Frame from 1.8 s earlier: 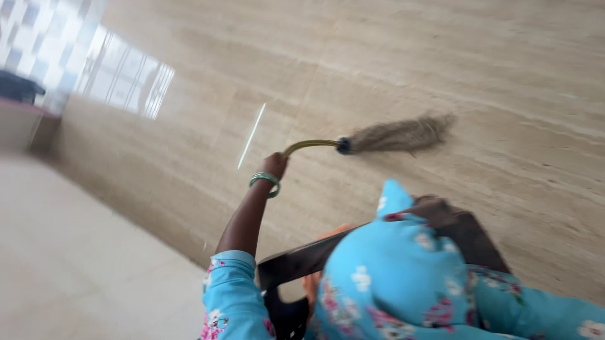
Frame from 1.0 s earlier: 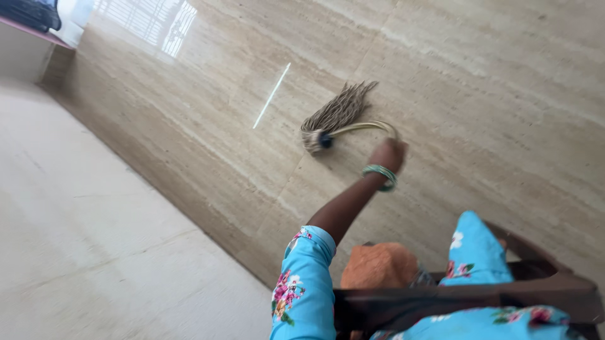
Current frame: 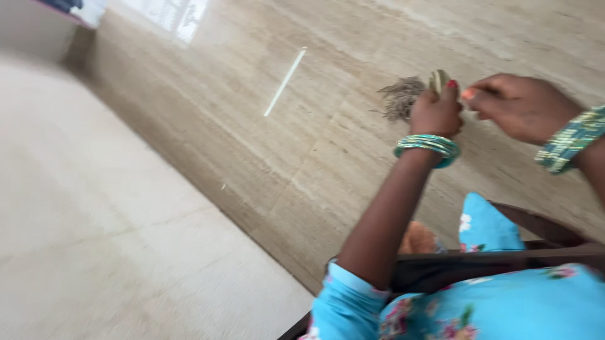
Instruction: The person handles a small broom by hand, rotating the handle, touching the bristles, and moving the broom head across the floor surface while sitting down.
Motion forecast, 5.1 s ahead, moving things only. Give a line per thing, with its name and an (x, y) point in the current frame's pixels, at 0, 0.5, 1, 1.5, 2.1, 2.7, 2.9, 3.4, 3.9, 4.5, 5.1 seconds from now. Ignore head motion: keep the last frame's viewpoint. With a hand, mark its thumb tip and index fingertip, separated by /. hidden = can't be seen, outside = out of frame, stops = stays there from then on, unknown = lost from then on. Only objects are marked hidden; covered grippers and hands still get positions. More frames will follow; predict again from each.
small string broom with curved olive handle: (425, 94) (388, 104) (411, 98) (416, 109) (363, 135) (476, 20) (491, 35) (426, 127) (284, 179) (501, 68) (341, 165)
left hand: (451, 82)/(449, 99) (389, 104)/(405, 103) (399, 96)/(410, 98) (398, 102)/(408, 105) (423, 152)/(400, 140) (377, 104)/(374, 100) (378, 91)/(386, 93) (385, 77)/(398, 78) (415, 112)/(404, 121) (425, 107)/(414, 123) (441, 95)/(415, 111)
right hand: (466, 98)/(473, 96) (387, 117)/(412, 118) (413, 123)/(421, 112) (428, 88)/(431, 109) (412, 119)/(393, 134) (483, 49)/(483, 45) (473, 64)/(472, 64) (387, 124)/(392, 133) (388, 129)/(369, 143) (505, 53)/(502, 55) (349, 160)/(350, 147)

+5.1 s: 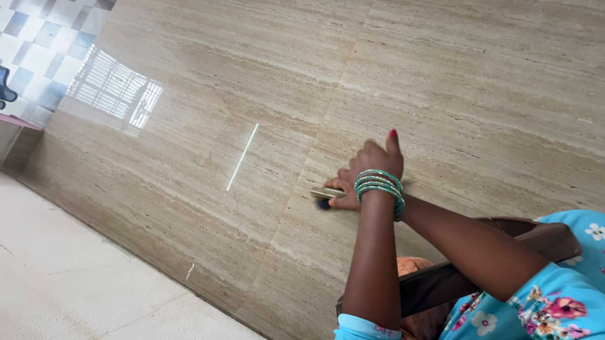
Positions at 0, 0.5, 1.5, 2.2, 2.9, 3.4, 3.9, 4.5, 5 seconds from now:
small string broom with curved olive handle: (323, 199) (323, 185) (408, 150) (346, 159) (396, 140) (252, 203) (370, 183) (441, 156) (255, 167)
left hand: (395, 132)/(377, 147) (373, 125)/(375, 126) (359, 139)/(363, 145) (421, 139)/(416, 140) (332, 160)/(340, 167) (227, 178)/(215, 183) (445, 179)/(442, 171) (352, 190)/(347, 188) (243, 187)/(236, 201)
right hand: (331, 193)/(329, 183) (400, 121)/(394, 123) (357, 137)/(343, 142) (403, 108)/(399, 118) (372, 162)/(381, 147) (404, 147)/(406, 136) (456, 122)/(459, 111) (425, 167)/(429, 159) (409, 172)/(412, 163)

